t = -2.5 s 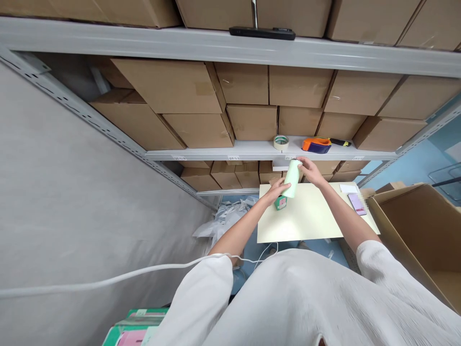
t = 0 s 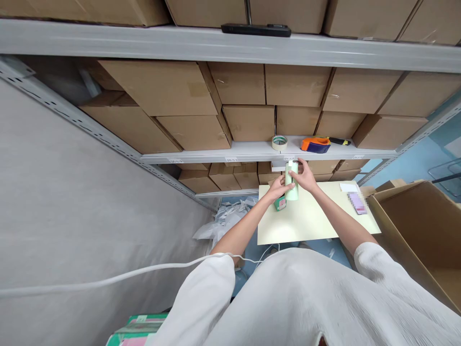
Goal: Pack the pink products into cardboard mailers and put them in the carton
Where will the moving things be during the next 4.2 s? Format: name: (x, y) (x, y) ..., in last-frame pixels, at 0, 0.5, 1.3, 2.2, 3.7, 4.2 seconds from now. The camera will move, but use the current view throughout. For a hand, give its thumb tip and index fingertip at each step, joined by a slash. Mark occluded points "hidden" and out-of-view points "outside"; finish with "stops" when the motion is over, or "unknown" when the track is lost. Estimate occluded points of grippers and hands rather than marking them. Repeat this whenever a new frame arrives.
mint green bottle: (292, 182) (290, 178) (285, 175) (297, 187) (305, 186) (302, 188)
green and silver bottle lid: (292, 164) (286, 166) (289, 166) (300, 184) (309, 182) (318, 175)
left hand: (297, 184)/(292, 176) (287, 168)/(292, 174) (293, 182)/(287, 167) (299, 190)/(301, 176) (307, 191)/(305, 177) (306, 194)/(303, 180)
right hand: (289, 172)/(296, 158) (293, 170)/(291, 170) (287, 176)/(289, 157) (300, 191)/(294, 175) (308, 189)/(303, 174) (319, 173)/(314, 169)

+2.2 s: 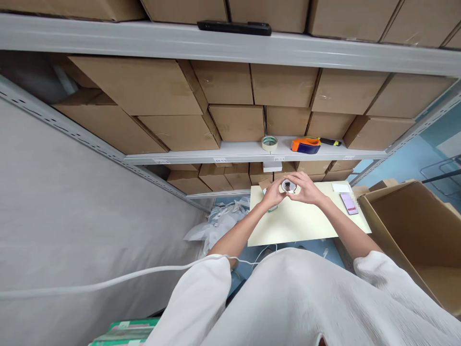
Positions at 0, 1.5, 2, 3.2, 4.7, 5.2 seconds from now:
mint green bottle: (285, 188) (294, 187) (292, 189) (293, 190) stops
green and silver bottle lid: (287, 185) (298, 184) (306, 176) (301, 185) (298, 190) (297, 188)
left hand: (288, 192)/(290, 178) (297, 192)/(295, 178) (296, 195)/(293, 182) (298, 198)/(296, 184) (297, 202)/(297, 189) (298, 200)/(296, 189)
right hand: (287, 193)/(281, 176) (296, 191)/(291, 176) (307, 175)/(303, 171) (300, 192)/(294, 180) (300, 196)/(294, 190) (294, 194)/(294, 183)

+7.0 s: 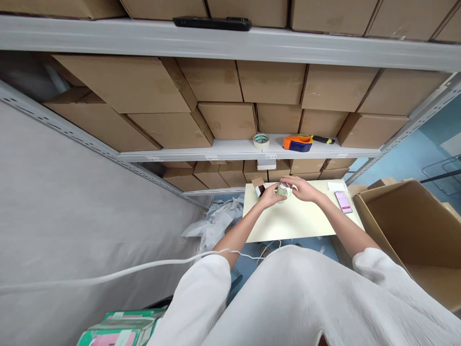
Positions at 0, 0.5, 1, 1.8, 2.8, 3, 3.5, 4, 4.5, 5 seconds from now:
mint green bottle: (282, 191) (282, 193) (281, 190) (264, 178) (261, 187) (262, 192) (263, 196) hidden hidden hidden
green and silver bottle lid: (285, 186) (285, 188) (284, 185) (271, 170) (265, 179) (263, 187) (264, 193) (264, 191) hidden hidden
left hand: (286, 198)/(286, 186) (286, 201)/(286, 187) (287, 198)/(285, 184) (257, 193)/(262, 188) (255, 199)/(258, 192) (255, 200)/(258, 193) (256, 201)/(260, 194) (257, 197)/(257, 189) (261, 196)/(259, 188) (261, 195)/(262, 191)
right hand: (295, 189)/(279, 180) (290, 194)/(282, 182) (284, 191)/(280, 180) (268, 176)/(266, 166) (265, 186)/(262, 179) (264, 192)/(261, 184) (263, 198)/(264, 191) (273, 188)/(271, 184) (271, 194)/(269, 186) (272, 194)/(269, 188)

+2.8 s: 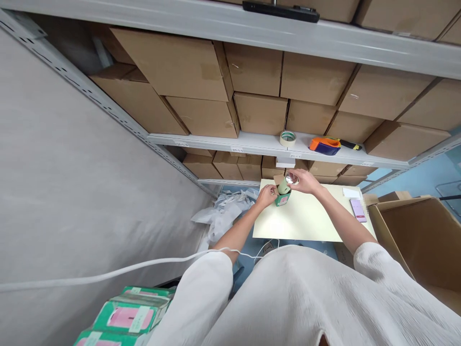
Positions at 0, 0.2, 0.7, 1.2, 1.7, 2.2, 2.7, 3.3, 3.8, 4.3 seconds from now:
mint green bottle: (285, 185) (283, 190) (282, 193) hidden hidden hidden hidden hidden hidden hidden
green and silver bottle lid: (290, 178) (285, 185) (283, 190) (283, 189) hidden hidden hidden hidden hidden hidden
green product box with pink picture: (282, 196) (282, 197) (281, 197) (283, 195) (283, 195) (283, 195) (283, 194) (283, 195) (282, 197) (275, 190)
right hand: (290, 185)/(287, 177) (286, 190)/(283, 182) (282, 195)/(283, 189) (292, 187)/(290, 183) (288, 192)/(287, 185) (290, 192)/(287, 186) (288, 193)/(286, 190) (288, 196)/(288, 191) (285, 198)/(284, 192) (275, 193)/(277, 187)

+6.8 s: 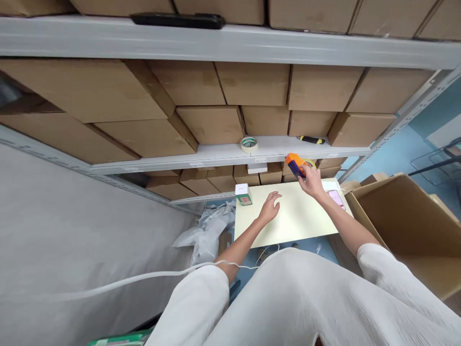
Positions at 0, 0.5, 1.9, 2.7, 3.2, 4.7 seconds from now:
orange and blue tape dispenser: (297, 166) (320, 199) (331, 207) stops
left hand: (277, 203)/(283, 197) (292, 209)/(297, 204) (286, 246)/(289, 236) outside outside unknown
right hand: (300, 177)/(298, 167) (320, 207)/(319, 202) (300, 223)/(298, 221) (288, 319)/(284, 319) outside unknown

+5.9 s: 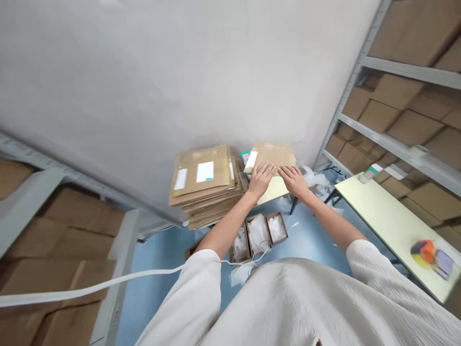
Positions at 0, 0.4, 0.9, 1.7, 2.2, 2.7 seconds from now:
flat cardboard mailer with white label: (271, 160) (343, 179) (383, 200) (382, 197) (377, 201) (381, 205)
left hand: (269, 176)/(279, 169) (341, 190)/(350, 188) (375, 204)/(387, 207) (369, 200)/(378, 204) (365, 206)/(372, 208) (365, 203)/(371, 203)
right hand: (284, 178)/(276, 170) (354, 198)/(348, 189) (391, 215)/(386, 207) (377, 208)/(377, 205) (379, 208)/(381, 205) (378, 211)/(380, 212)

